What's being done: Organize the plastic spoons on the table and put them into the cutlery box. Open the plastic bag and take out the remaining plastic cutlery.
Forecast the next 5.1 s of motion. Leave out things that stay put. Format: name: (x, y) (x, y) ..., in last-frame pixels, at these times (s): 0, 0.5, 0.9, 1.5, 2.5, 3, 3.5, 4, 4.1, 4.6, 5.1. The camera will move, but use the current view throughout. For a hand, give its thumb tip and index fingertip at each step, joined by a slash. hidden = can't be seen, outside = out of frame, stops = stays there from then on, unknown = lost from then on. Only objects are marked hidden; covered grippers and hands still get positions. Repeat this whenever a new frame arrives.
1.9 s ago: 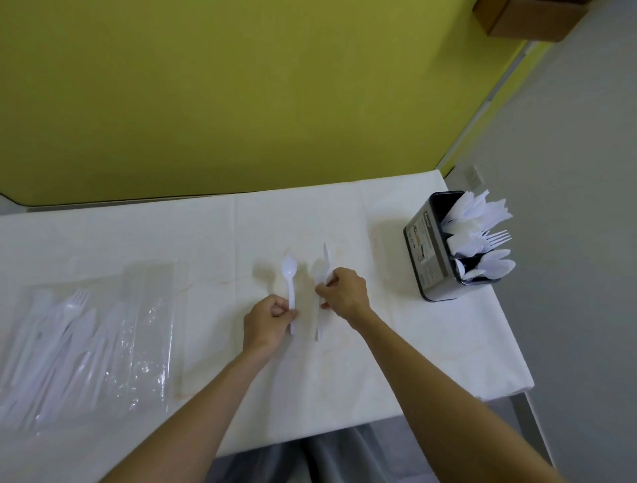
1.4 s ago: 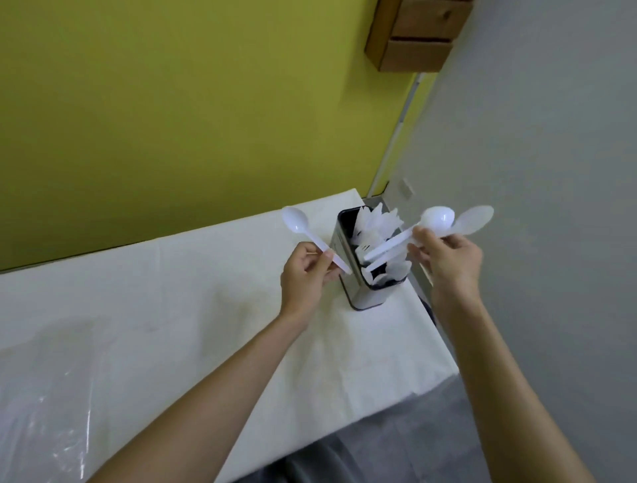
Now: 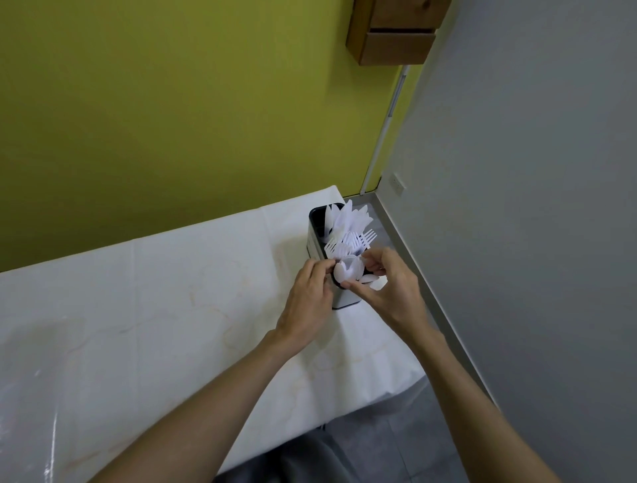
clear plastic bag: (28, 413) (28, 413) (28, 413) (130, 370) (134, 368) (134, 368) (135, 368) (133, 369) (131, 369) stops
bundle of mixed white plastic cutlery: outside outside outside (90, 378) (96, 375) (95, 375) (104, 376) stops
left hand: (322, 282)/(336, 261) (175, 332)/(171, 309) (76, 413)/(50, 398) (173, 358)/(166, 349) (193, 329)/(204, 338) (207, 328)/(202, 341) (211, 367)/(214, 371) (220, 368)/(222, 375) (218, 368)/(224, 379) (210, 372)/(222, 376) (209, 375)/(221, 381)
right hand: (344, 285)/(363, 259) (237, 307)/(229, 275) (190, 348)/(185, 316) (203, 341)/(218, 329) (215, 343)/(215, 349) (220, 350)/(222, 360) (238, 364)/(223, 369) (232, 364)/(225, 356) (235, 367)/(223, 361) (237, 369)/(216, 371) (238, 369)/(217, 371)

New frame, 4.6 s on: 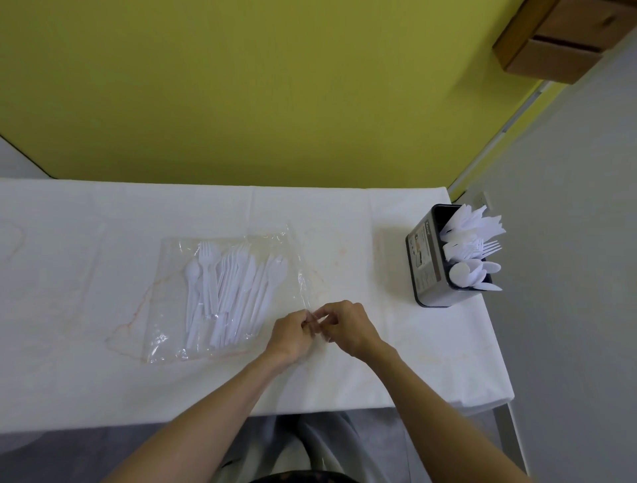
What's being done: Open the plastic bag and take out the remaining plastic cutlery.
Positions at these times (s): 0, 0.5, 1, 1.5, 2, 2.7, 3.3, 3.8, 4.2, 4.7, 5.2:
clear plastic bag: (229, 298) (226, 298) (227, 298) (243, 295) (263, 285) (253, 278) (268, 288) (303, 256) (321, 266) (312, 256) (310, 252)
bundle of mixed white plastic cutlery: (229, 296) (227, 297) (227, 296) (228, 293) (229, 299) (204, 284) (229, 288) (286, 257) (307, 284) (301, 275) (303, 284)
left hand: (307, 323)/(317, 331) (305, 326)/(317, 334) (309, 317)/(307, 312) (301, 280)/(296, 290) (257, 239)/(281, 214) (290, 233)/(299, 208) (187, 288)/(186, 302) (248, 234)/(233, 249) (274, 234)/(281, 249) (282, 234)/(273, 223) (289, 232)/(272, 222)
right hand: (332, 329)/(313, 325) (333, 330)/(313, 325) (327, 315)/(327, 295) (342, 293)/(341, 299) (354, 260)/(349, 270) (335, 286)/(323, 303) (332, 284)/(323, 293) (329, 283)/(319, 299) (318, 287)/(305, 298) (310, 280)/(302, 281) (298, 275)/(282, 274)

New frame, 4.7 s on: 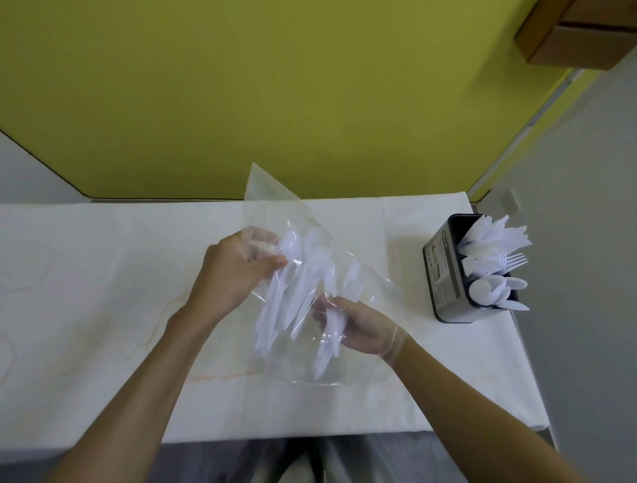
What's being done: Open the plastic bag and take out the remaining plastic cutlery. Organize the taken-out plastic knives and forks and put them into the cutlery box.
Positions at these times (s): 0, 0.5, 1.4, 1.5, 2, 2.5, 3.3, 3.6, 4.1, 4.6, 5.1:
clear plastic bag: (311, 289) (308, 286) (261, 299) (256, 304) (219, 305) (167, 308) stops
bundle of mixed white plastic cutlery: (307, 299) (310, 308) (336, 328) (345, 328) (361, 317) (321, 308) (320, 308) (319, 295) stops
bunch of white plastic knives: hidden hidden hidden hidden hidden hidden (365, 314) (368, 317) (375, 320) (392, 310) (416, 282)
pair of white plastic knives: hidden hidden hidden hidden hidden hidden hidden hidden (339, 301) (332, 300) (357, 290)
left hand: (286, 258)/(277, 247) (293, 255)/(276, 245) (237, 263)/(219, 253) (228, 267)/(188, 243) (277, 320)/(256, 291) (285, 308)/(271, 277) (293, 335)/(290, 310) (317, 317)/(318, 318) (336, 308)/(341, 309) (340, 321)/(335, 329) (360, 310)/(351, 307)
right hand: (319, 302)/(312, 301) (306, 297)/(291, 294) (318, 325)/(321, 326) (330, 331)/(332, 329) (339, 312)/(358, 303) (317, 305)/(353, 286) (367, 319)/(374, 324) (363, 314)/(371, 313) (364, 324)/(379, 326) (383, 323)/(386, 319) (399, 293)/(403, 293)

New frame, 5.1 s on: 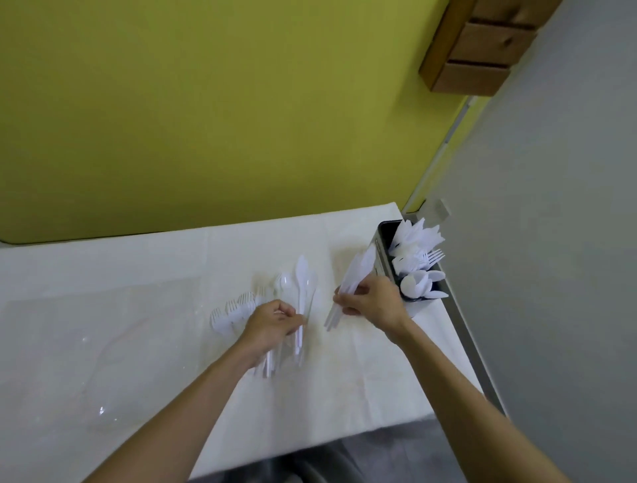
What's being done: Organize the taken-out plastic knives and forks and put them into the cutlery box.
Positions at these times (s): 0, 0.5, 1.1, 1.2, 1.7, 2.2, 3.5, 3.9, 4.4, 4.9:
bunch of white plastic knives: (351, 286) (438, 216) (424, 228) (422, 229) (414, 232) (408, 231) hidden hidden hidden hidden
pair of white plastic knives: (301, 302) (352, 204) (393, 233) (394, 234) (391, 233) hidden hidden hidden hidden hidden
bunch of white plastic knives: hidden hidden hidden hidden hidden hidden (305, 302) (310, 315) (297, 308) (319, 312)
left hand: (305, 320)/(296, 319) (374, 223)/(370, 219) (390, 244)/(390, 241) (391, 245)/(392, 239) (387, 240)/(388, 245) (342, 257)/(348, 241) (262, 350)/(255, 350) (266, 365)/(259, 364) (263, 347)/(254, 360) (257, 340)/(252, 341)
right hand: (338, 298)/(341, 298) (418, 224)/(423, 238) (413, 230)/(419, 229) (413, 231)/(417, 225) (417, 234)/(417, 233) (400, 236)/(402, 224) (293, 318)/(301, 320) (302, 326)/(308, 334) (282, 333)/(293, 335) (311, 324)/(317, 330)

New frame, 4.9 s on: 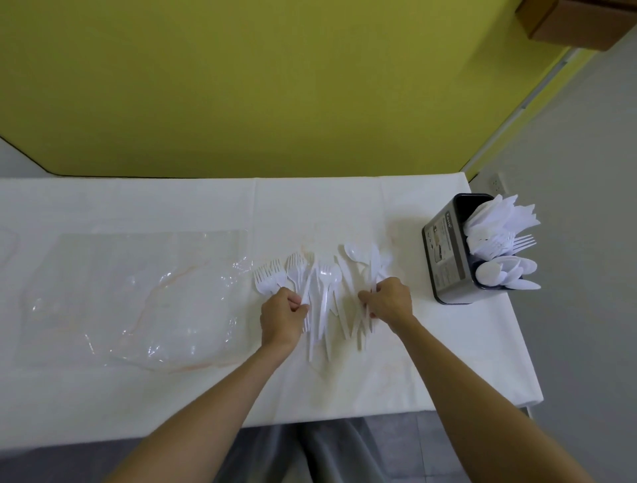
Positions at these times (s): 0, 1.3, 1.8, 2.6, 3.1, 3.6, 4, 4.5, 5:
bunch of white plastic knives: (372, 284) (383, 281) (365, 285) (390, 280) (398, 278) (565, 186) (562, 196) (544, 191) (529, 196)
pair of white plastic knives: (307, 297) (315, 299) (307, 297) (336, 309) (336, 308) (392, 203) (451, 176) (480, 184) (470, 171)
left hand: (305, 305)/(300, 304) (316, 303)/(308, 307) (309, 304)/(304, 305) (348, 305)/(336, 319) (344, 309)/(341, 319) (410, 212)/(409, 215) (473, 179)/(470, 186) (492, 192)/(481, 198) (483, 181)/(472, 188)
right hand: (362, 295)/(367, 303) (368, 297)/(373, 295) (350, 300)/(355, 301) (374, 295)/(381, 295) (382, 296)/(384, 295) (530, 192)/(531, 195) (529, 207)/(527, 217) (520, 201)/(526, 215) (509, 206)/(520, 217)

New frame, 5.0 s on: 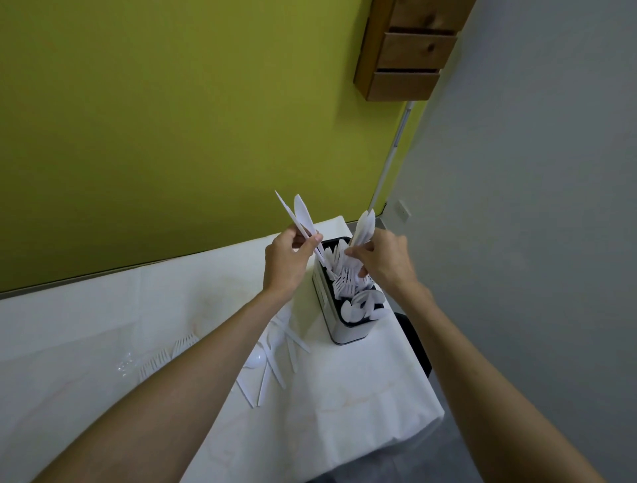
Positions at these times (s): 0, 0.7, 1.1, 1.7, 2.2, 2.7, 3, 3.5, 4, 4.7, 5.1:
pair of white plastic knives: (306, 227) (308, 231) (320, 233) (331, 256) (338, 259) hidden hidden hidden hidden hidden hidden
bunch of white plastic forks: (154, 370) (154, 370) (154, 370) (154, 370) (154, 370) (154, 370) (158, 389) (187, 362) (177, 365) (151, 382) (159, 351)
small bunch of white plastic forks: hidden hidden hidden hidden hidden (261, 342) (261, 342) (266, 341) (221, 342) (203, 357) (223, 338)
left hand: (318, 233)/(314, 240) (320, 239)/(319, 240) (328, 244)/(328, 245) (315, 267)/(327, 269) (306, 265)/(312, 258) (220, 340)/(226, 337) (167, 407)/(149, 401) (196, 377)/(189, 364) (191, 372)/(183, 377) (164, 390)/(168, 388) (175, 361)/(174, 361)
right hand: (349, 248)/(361, 255) (347, 228)/(359, 224) (342, 219)/(341, 225) (340, 248)/(345, 252) (336, 253)/(337, 251) (281, 324)/(279, 321) (251, 373)/(274, 360) (274, 365)/(279, 361) (211, 366)/(222, 368) (200, 373)/(208, 368) (211, 355)/(220, 350)

